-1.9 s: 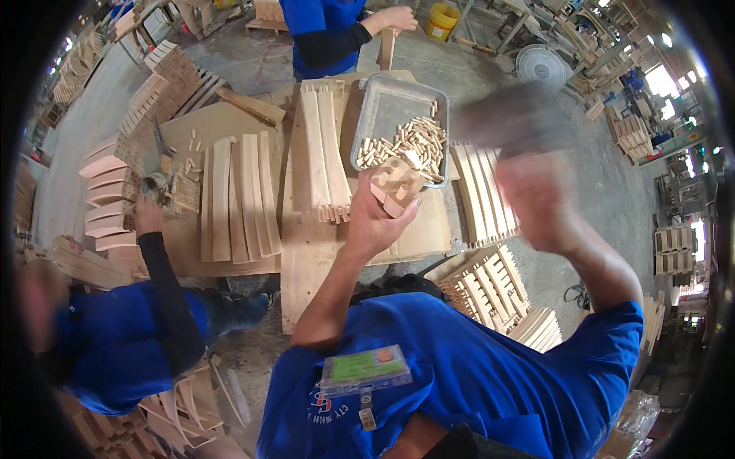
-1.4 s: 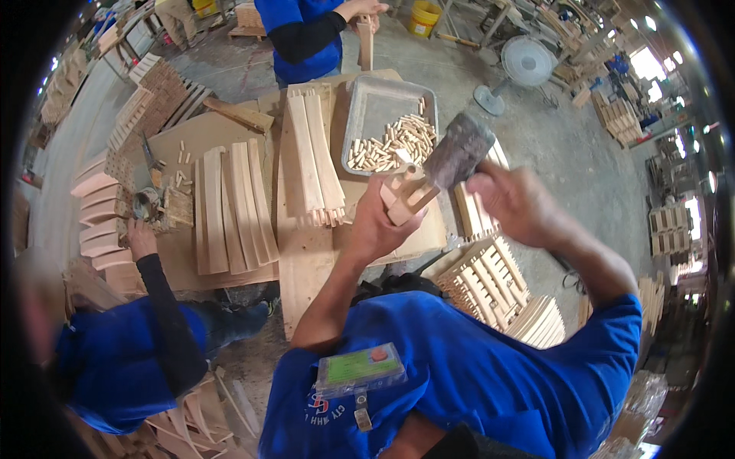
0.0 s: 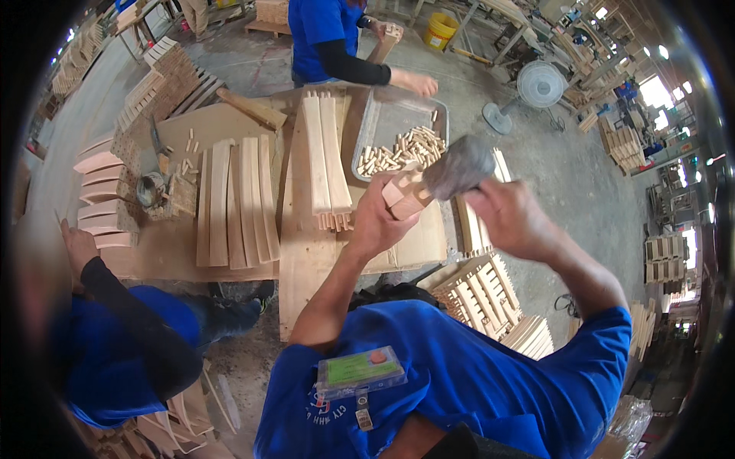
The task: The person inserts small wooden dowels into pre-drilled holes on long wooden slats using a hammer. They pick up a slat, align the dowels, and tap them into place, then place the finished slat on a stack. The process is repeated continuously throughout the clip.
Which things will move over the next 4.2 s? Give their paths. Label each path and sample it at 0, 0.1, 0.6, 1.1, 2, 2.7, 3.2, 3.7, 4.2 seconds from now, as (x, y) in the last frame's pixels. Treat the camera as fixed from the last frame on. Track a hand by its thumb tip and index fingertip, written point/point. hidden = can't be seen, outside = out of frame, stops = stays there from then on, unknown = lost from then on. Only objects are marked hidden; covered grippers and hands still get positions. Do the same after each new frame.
black rubber mallet: (466, 174) (475, 161) (495, 108) (516, 115) (466, 266) (418, 241) (380, 223) stops
bundle of curved wooden slats: (407, 195) (408, 195) (411, 196) (408, 194) (374, 147) (413, 162) (475, 187) (460, 203) (443, 205)
left hand: (416, 211)/(398, 176) (415, 209)/(396, 177) (416, 213)/(397, 179) (416, 211)/(396, 177) (395, 202)/(385, 172) (433, 186)/(420, 157) (478, 184)/(478, 189) (465, 210)/(443, 204) (450, 197)/(433, 191)
right hand: (470, 196)/(471, 186) (481, 182)/(482, 180) (488, 129)/(483, 130) (478, 158)/(479, 159) (465, 277)/(467, 274) (445, 211)/(410, 223) (469, 248)/(476, 235) (462, 253)/(474, 243) (471, 277)/(473, 271)

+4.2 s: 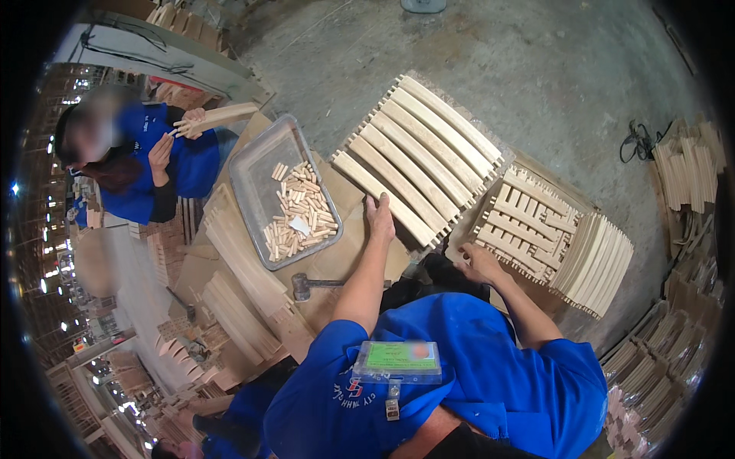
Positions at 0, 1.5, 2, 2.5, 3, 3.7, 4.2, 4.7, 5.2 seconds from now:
black rubber mallet: (318, 285) (294, 308) (303, 333) (303, 333) (303, 333) (326, 286) (364, 278) (229, 353) (168, 424)
bundle of curved wooden slats: (385, 199) (368, 228) stops
bundle of curved wooden slats: (253, 255) (249, 258) (247, 268) (255, 287) (242, 310) (237, 338) (224, 333) (253, 310) (264, 311)
left hand: (384, 189)/(371, 185) (271, 267)/(245, 275) (266, 297)/(264, 294) (250, 283)/(249, 278) (226, 315)/(223, 302) (241, 336)/(220, 324) (233, 333)/(214, 322) (265, 318)/(245, 308) (281, 319)/(240, 310)
right hand: (455, 264)/(460, 249) (345, 296)/(349, 285) (272, 291)/(285, 281) (317, 326)/(313, 301) (307, 328)/(297, 310) (352, 285)/(354, 274) (389, 283)/(396, 278) (254, 358)/(255, 332) (198, 434)/(168, 403)

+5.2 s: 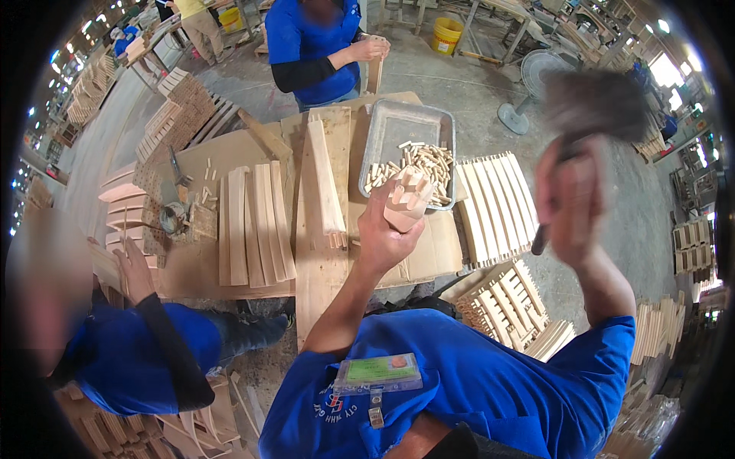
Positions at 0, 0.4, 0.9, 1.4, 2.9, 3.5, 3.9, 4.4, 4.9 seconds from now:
black rubber mallet: (586, 126) (600, 105) (587, 75) (574, 81) (575, 74) (434, 159) (438, 175) (539, 220) (522, 242)
bundle of curved wooden slats: (408, 201) (395, 204) (389, 209) (388, 203) (405, 201) (397, 200) (366, 225) (361, 204) (402, 209)
left hand: (419, 218)/(395, 179) (412, 218)/(388, 184) (409, 224)/(398, 203) (407, 216)/(395, 196) (417, 216)/(400, 180) (410, 214)/(394, 179) (385, 221)/(372, 211) (351, 183)/(348, 172) (406, 219)/(412, 225)
right hand: (565, 166)/(547, 119) (561, 168)/(545, 121) (539, 138)/(514, 95) (544, 142)/(523, 94) (541, 128)/(508, 115) (457, 190)/(461, 188) (432, 205)/(439, 195) (501, 235)/(500, 230) (447, 274)/(474, 218)

